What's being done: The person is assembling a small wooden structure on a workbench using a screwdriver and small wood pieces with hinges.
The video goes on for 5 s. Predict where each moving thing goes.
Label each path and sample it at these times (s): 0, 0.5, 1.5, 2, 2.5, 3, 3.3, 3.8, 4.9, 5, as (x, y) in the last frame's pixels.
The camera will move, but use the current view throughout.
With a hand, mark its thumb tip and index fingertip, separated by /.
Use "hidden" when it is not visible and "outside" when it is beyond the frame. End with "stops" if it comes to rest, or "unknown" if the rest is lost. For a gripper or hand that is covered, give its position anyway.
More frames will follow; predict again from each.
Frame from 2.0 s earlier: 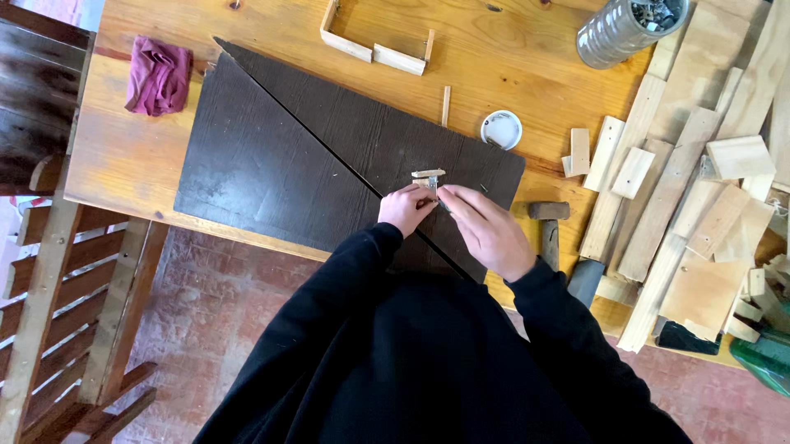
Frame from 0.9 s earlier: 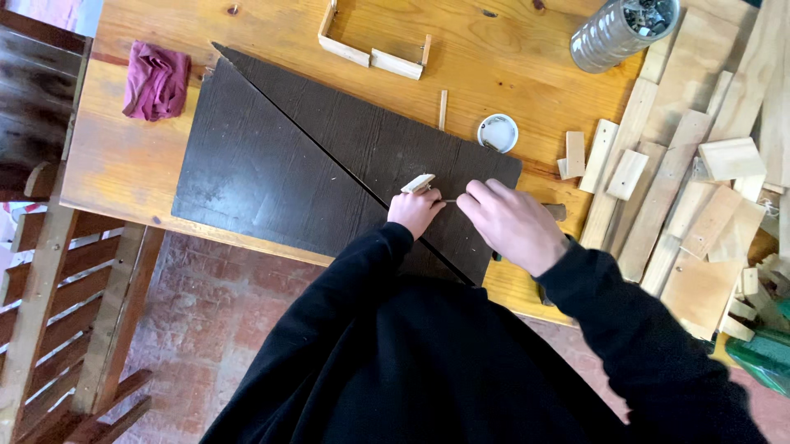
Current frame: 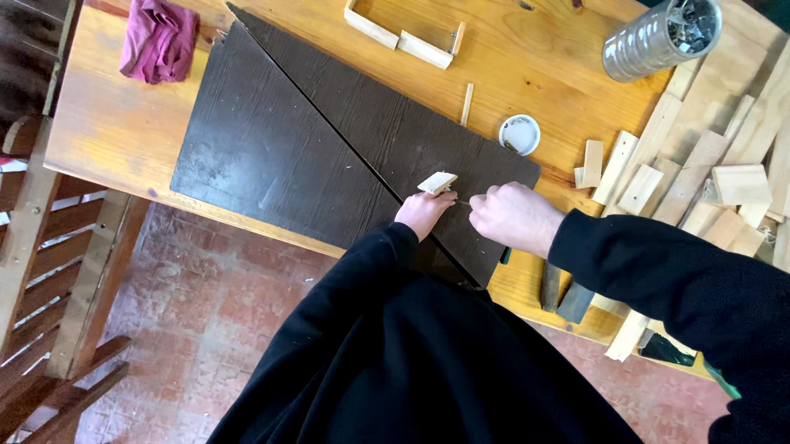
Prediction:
screwdriver with black and green handle: (469, 205) (476, 202) (483, 201) (487, 204) (480, 204) (484, 200) (482, 203) (491, 202) (480, 203) (478, 202)
right hand: (492, 209)/(493, 218) (501, 204)/(499, 211) (497, 209)/(500, 211) (506, 220)/(501, 212) (504, 214)/(500, 218) (509, 208)/(499, 203) (504, 213)/(502, 215) (503, 211)/(500, 205) stops

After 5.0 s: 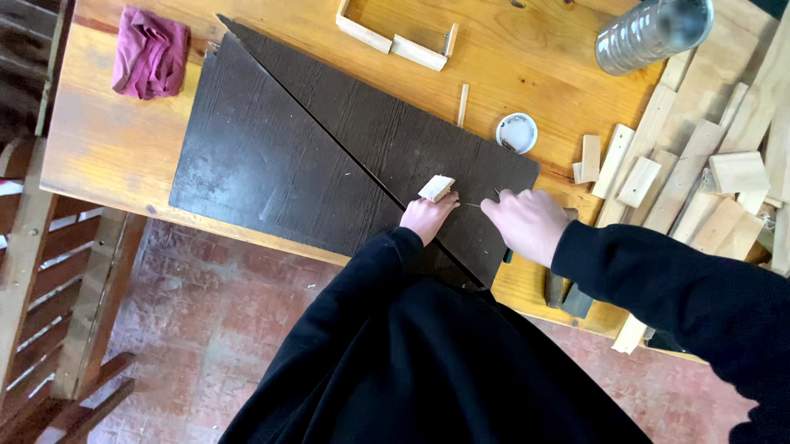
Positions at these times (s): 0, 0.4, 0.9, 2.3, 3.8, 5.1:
hinged pair of small wood blocks: (436, 189) (436, 189) (436, 189) (435, 199) stops
left hand: (454, 203)/(455, 198) (454, 203)/(455, 199) (453, 203)/(454, 201) (431, 215)/(416, 184) (426, 220)/(431, 193) (433, 222)/(430, 192)
right hand: (507, 217)/(497, 212) (505, 226)/(498, 220) (505, 228)/(493, 224) (497, 218)/(492, 214) (492, 236)/(489, 223) (479, 208)/(478, 209)

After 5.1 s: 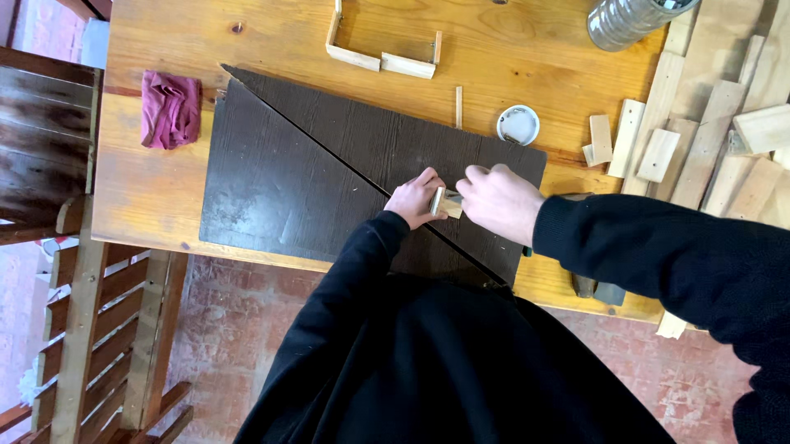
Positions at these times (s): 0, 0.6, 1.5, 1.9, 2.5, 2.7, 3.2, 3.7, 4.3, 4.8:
right hand: (487, 199)/(486, 200) (470, 208)/(477, 211) (472, 204)/(480, 206) (471, 195)/(475, 184) (465, 205)/(472, 211) (466, 199)/(474, 204) (470, 204)/(473, 199) (474, 200)/(483, 206) (470, 203)/(468, 190) (470, 205)/(479, 210)

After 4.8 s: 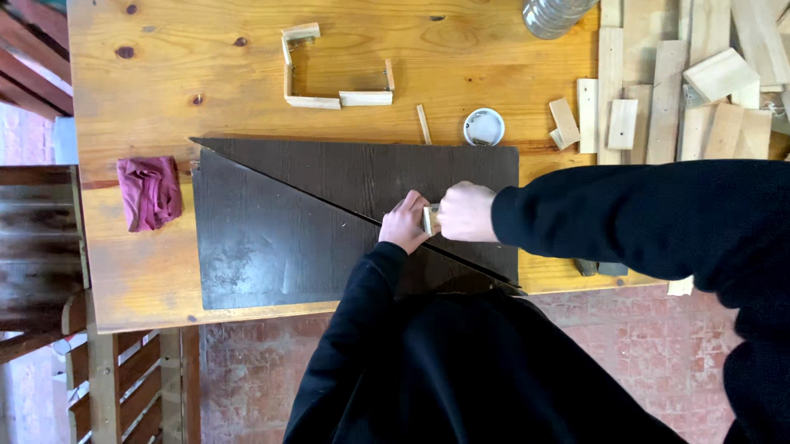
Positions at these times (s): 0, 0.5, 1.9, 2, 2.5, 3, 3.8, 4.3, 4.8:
hinged pair of small wood blocks: (431, 220) (431, 222) (435, 222) (434, 222) (428, 220) (427, 223) (406, 208) (403, 69) outside
screwdriver with black and green handle: hidden hidden (516, 195) (545, 200) (538, 235) (525, 220) stops
left hand: (434, 230)/(426, 210) (432, 230)/(425, 212) (435, 237)/(426, 210) (435, 236)/(426, 208) (417, 222)/(420, 199) (417, 223)/(413, 201) (410, 211)/(406, 212) (370, 168)/(376, 166) (336, 176)/(340, 173)
right hand: (456, 219)/(467, 221) (456, 218)/(462, 216) (526, 197)/(524, 195) (563, 214)/(556, 204) (538, 245)/(543, 232) (439, 231)/(436, 214) (417, 222)/(428, 172) (417, 79)/(426, 49) outside

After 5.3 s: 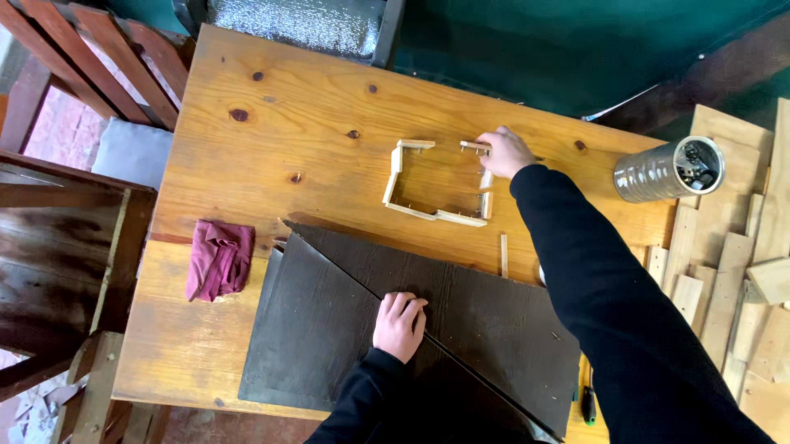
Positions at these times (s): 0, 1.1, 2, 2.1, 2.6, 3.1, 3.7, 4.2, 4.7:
left hand: (420, 304)/(425, 303) (419, 308)/(424, 305) outside/(574, 416) (542, 433)/(565, 391) outside/(530, 370) (530, 415)/(532, 416) outside/(540, 419) (492, 398)/(510, 362) (460, 355)/(528, 354)
right hand: (483, 157)/(478, 141) (491, 140)/(498, 141) (551, 352)/(486, 314) (556, 443)/(568, 386) (646, 425)/(572, 368) outside/(581, 382) outside/(607, 399) outside/(510, 406) outside/(456, 398)

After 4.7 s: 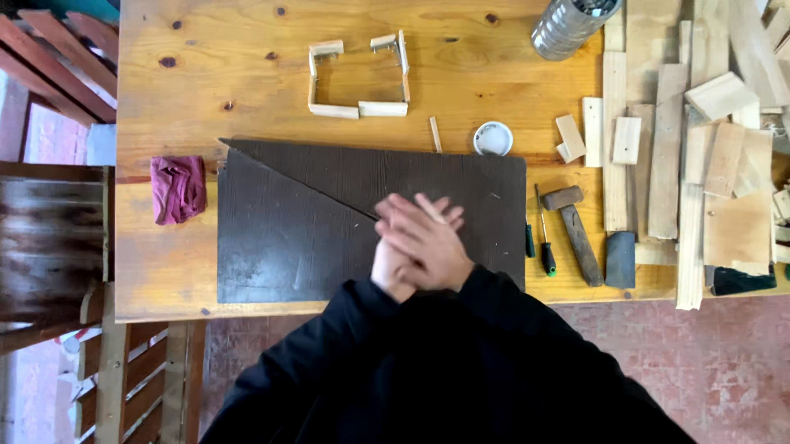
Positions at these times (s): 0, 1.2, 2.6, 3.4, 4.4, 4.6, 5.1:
hinged pair of small wood blocks: (320, 52) (320, 52) (334, 48) (442, 245) (433, 228) stops
left hand: (371, 198)/(439, 191) (402, 234)/(418, 208) (319, 37)/(326, 28) (402, 231)/(414, 228) (421, 243)/(418, 215) (424, 246)/(421, 217) (428, 242)/(425, 220)
right hand: (389, 280)/(373, 233) (443, 235)/(440, 213) (465, 245)/(456, 241) (469, 238)/(469, 233) (454, 232)/(458, 223) (448, 240)/(450, 228) (468, 231)/(467, 228)

